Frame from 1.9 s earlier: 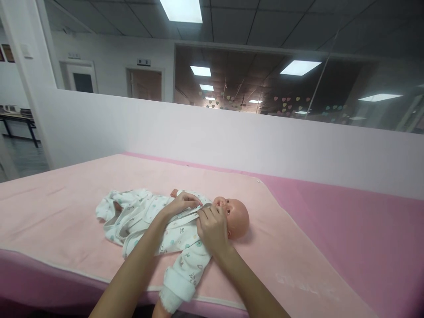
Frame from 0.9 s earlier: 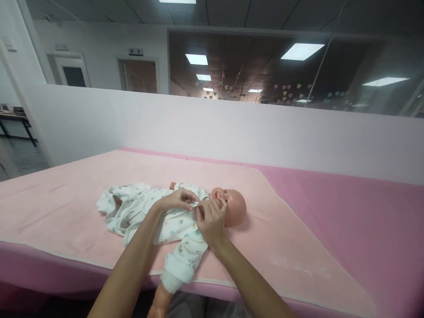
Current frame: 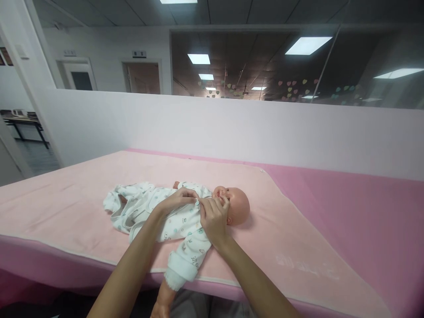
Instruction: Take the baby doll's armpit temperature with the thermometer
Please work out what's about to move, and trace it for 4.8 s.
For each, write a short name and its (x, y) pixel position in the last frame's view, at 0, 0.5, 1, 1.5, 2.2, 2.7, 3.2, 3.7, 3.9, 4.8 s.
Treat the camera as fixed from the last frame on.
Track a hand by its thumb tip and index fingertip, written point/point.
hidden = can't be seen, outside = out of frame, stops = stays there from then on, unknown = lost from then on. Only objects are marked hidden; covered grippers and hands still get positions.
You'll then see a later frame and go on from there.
left hand: (198, 201)/(200, 203) (197, 200)/(199, 199) (198, 200)/(200, 200) (195, 201)/(197, 201) (190, 194)/(194, 190) (182, 196)/(184, 197) (181, 208)/(183, 202) (180, 205)/(182, 204) (180, 206)/(183, 202) (177, 209)/(180, 204)
right hand: (203, 201)/(199, 202) (201, 203)/(200, 204) (200, 202)/(199, 202) (200, 202)/(200, 198) (186, 208)/(185, 201) (185, 203)/(182, 204) stops

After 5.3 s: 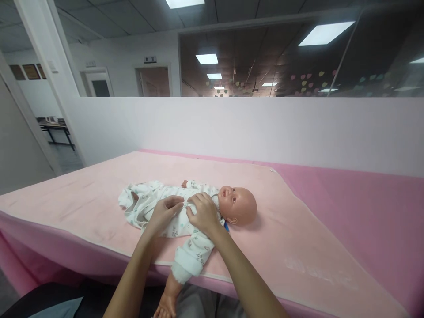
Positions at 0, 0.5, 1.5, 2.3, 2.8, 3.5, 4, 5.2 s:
left hand: (184, 203)/(184, 200) (171, 207)/(174, 204) (172, 208)/(174, 206) (170, 210)/(172, 206) (170, 211)/(172, 204) (170, 212)/(172, 204) (171, 209)/(174, 201) (170, 206)/(175, 205)
right hand: (190, 206)/(187, 203) (177, 210)/(174, 206) (176, 204)/(177, 205) (176, 206)/(178, 206) (176, 205)/(178, 206) (177, 205)/(177, 203) (178, 204)/(177, 206) (182, 202)/(180, 205)

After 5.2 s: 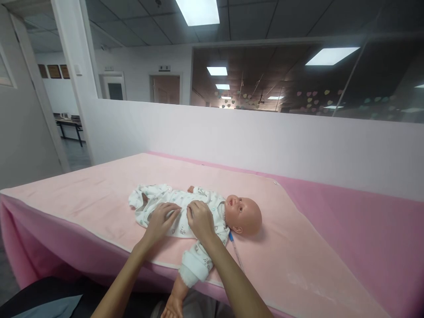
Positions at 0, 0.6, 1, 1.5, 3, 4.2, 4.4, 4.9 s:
glass thermometer with blue end: (235, 248) (235, 248) (239, 251) (245, 254) (248, 166) (239, 249) (238, 245) (238, 239)
left hand: (179, 210)/(182, 210) (183, 214)/(185, 209) (177, 197)/(181, 188) (213, 194)/(213, 191) (210, 195)/(212, 193) (212, 210)/(214, 209) (212, 209)/(214, 208) (210, 205)/(214, 206)
right hand: (190, 208)/(188, 210) (191, 211)/(187, 209) (221, 239)/(219, 231) (262, 255)/(258, 266) (246, 169)/(264, 177) (246, 253)/(252, 271) (241, 242)/(250, 260) (210, 207)/(204, 198)

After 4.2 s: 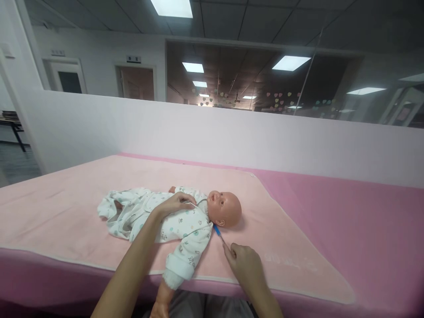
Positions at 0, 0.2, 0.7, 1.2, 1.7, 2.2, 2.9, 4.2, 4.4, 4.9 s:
glass thermometer with blue end: (223, 240) (222, 236) (223, 232) stops
left hand: (195, 207)/(197, 206) (195, 206)/(197, 205) (193, 202)/(197, 203) (194, 200)/(197, 201) (193, 200)/(197, 200) (193, 200)/(194, 202) (189, 202)/(190, 202) (178, 206)/(181, 208) (178, 205)/(182, 207) (180, 208)/(182, 208)
right hand: (230, 242)/(235, 258) (224, 233)/(233, 248) (193, 204)/(186, 196) (196, 203)/(190, 195) (195, 202)/(190, 195) (194, 204)/(188, 196) (197, 205)/(189, 205) (189, 208)/(185, 203) (187, 208)/(182, 206) (186, 207)/(184, 209)

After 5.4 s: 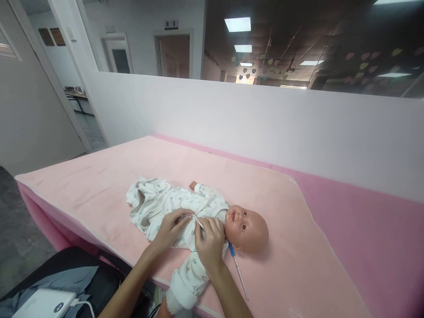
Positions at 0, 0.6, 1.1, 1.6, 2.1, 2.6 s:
left hand: (191, 215)/(194, 214) (189, 217)/(193, 215) (174, 220)/(175, 219) stops

